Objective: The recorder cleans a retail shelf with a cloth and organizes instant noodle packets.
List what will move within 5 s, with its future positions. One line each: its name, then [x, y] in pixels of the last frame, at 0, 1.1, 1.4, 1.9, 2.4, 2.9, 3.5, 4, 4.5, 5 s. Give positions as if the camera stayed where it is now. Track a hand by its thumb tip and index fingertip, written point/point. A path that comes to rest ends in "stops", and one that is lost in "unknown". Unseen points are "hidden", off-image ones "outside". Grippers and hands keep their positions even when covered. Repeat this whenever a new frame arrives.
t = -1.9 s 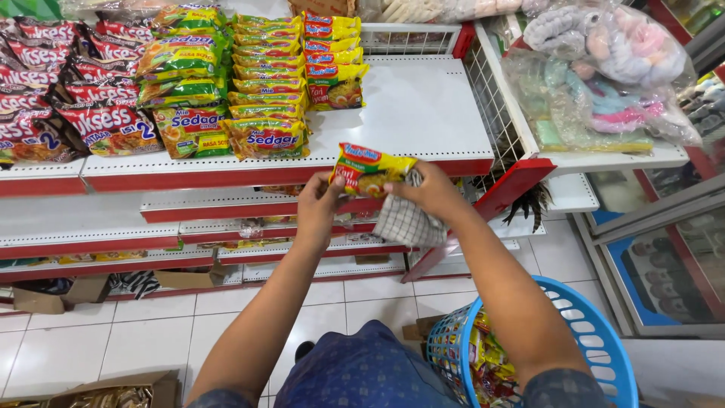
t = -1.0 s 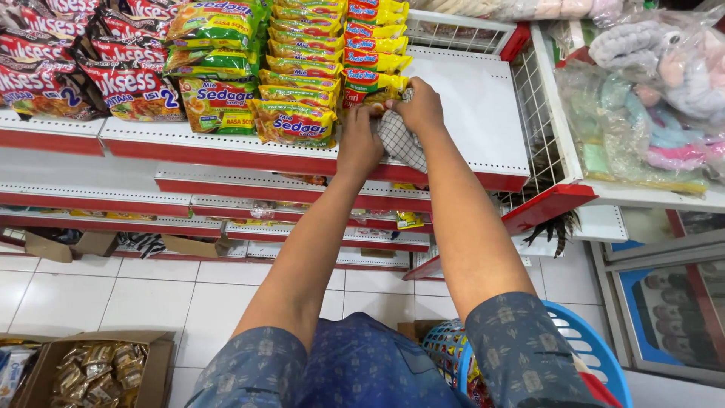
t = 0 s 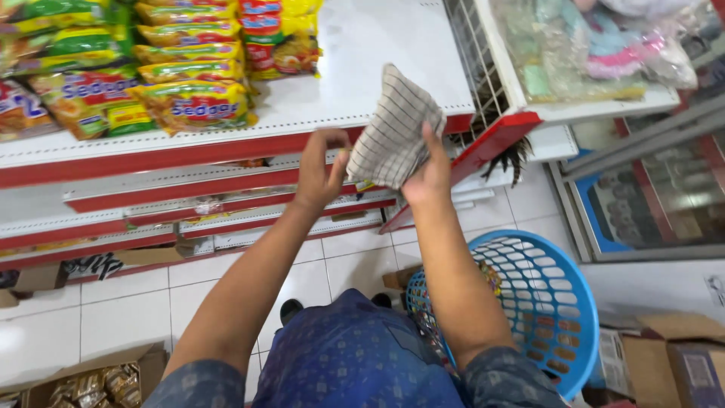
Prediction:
checkered cloth: [393, 130] [484, 304] [473, 299] [469, 300] [459, 294] [498, 331] [552, 300] [388, 267] [450, 232] [377, 279]
green Sedaap noodle packet: hidden hidden hidden hidden hidden [513, 291] [444, 261] [386, 222] [386, 258] [337, 238]
left hand: [346, 152]/[342, 137] [464, 319]/[460, 316] [474, 316]/[469, 316] [478, 317]/[471, 315] [474, 319]/[468, 316] [501, 290]/[483, 264] [427, 231]/[443, 241] [362, 213]/[391, 232] [369, 224]/[413, 238] [311, 210]/[340, 213]
right hand: [425, 125]/[415, 112] [500, 296]/[496, 308] [485, 291]/[479, 295] [486, 297]/[481, 308] [471, 285]/[469, 292] [510, 325]/[499, 319] [533, 306]/[598, 306] [392, 298]/[380, 265] [443, 247]/[448, 229] [389, 285]/[378, 268]

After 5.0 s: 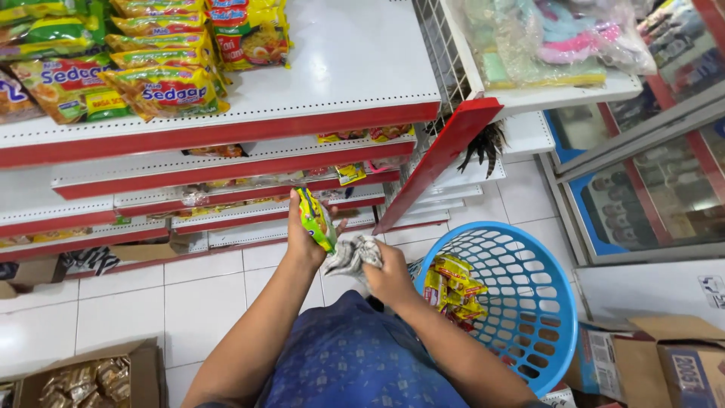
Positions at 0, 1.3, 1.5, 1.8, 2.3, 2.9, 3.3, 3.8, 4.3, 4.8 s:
checkered cloth: [352, 257] [57, 33] [48, 12] [60, 2] [75, 9] [149, 154] [254, 281] [357, 300] [479, 316] [447, 299]
green Sedaap noodle packet: [315, 220] outside outside outside outside outside hidden hidden hidden hidden
left hand: [289, 193]/[318, 198] outside outside outside outside [143, 174]/[150, 149] [241, 264]/[248, 254] [356, 283]/[354, 276] [459, 300]/[455, 292] [445, 333]/[440, 326]
right hand: [363, 263]/[353, 248] outside outside outside outside [144, 110]/[169, 106] [276, 289]/[281, 288] [364, 295]/[365, 286] [483, 306]/[507, 305] [453, 290]/[465, 294]

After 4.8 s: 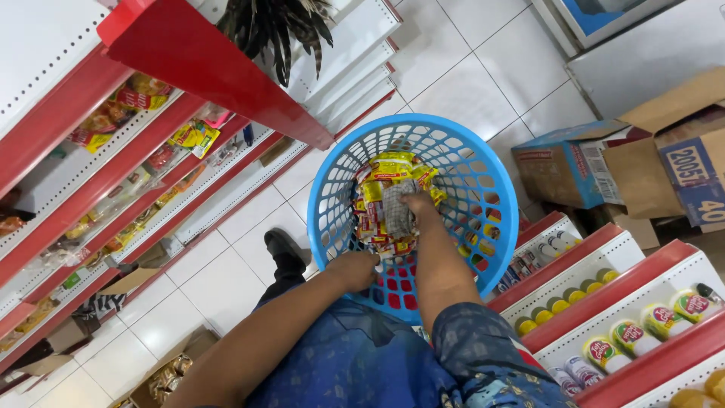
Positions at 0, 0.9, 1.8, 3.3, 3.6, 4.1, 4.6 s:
checkered cloth: [398, 209] [353, 288] [302, 266] [253, 255] [88, 241] outside outside
yellow Indomie noodle packet: hidden [367, 211] [300, 189] [247, 156] [110, 145] outside outside
left hand: [376, 278]/[374, 267] [360, 203]/[387, 217] [241, 198]/[254, 188] [133, 250]/[104, 206] outside outside outside
right hand: [398, 199]/[418, 192] [376, 296]/[359, 263] [302, 267]/[318, 234] [215, 219]/[228, 183] [11, 233]/outside outside outside

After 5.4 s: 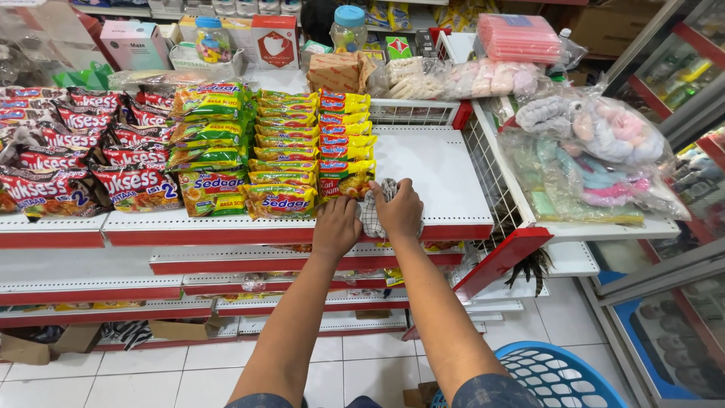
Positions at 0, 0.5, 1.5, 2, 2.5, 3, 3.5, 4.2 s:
checkered cloth: [379, 211] [432, 341] outside outside outside [519, 378] [492, 356] [427, 399]
yellow Indomie noodle packet: hidden hidden hidden hidden outside [486, 397] [417, 363] [381, 330]
left hand: [357, 218]/[353, 202] [353, 217]/[351, 210] outside outside [528, 390]/outside [491, 351]/[515, 371] [411, 331]/[423, 335] [367, 318]/[375, 310]
right hand: [373, 184]/[398, 187] [466, 323]/[445, 317] outside outside outside [512, 403]/[521, 374] [496, 366]/[491, 351] [404, 369]/[410, 370]

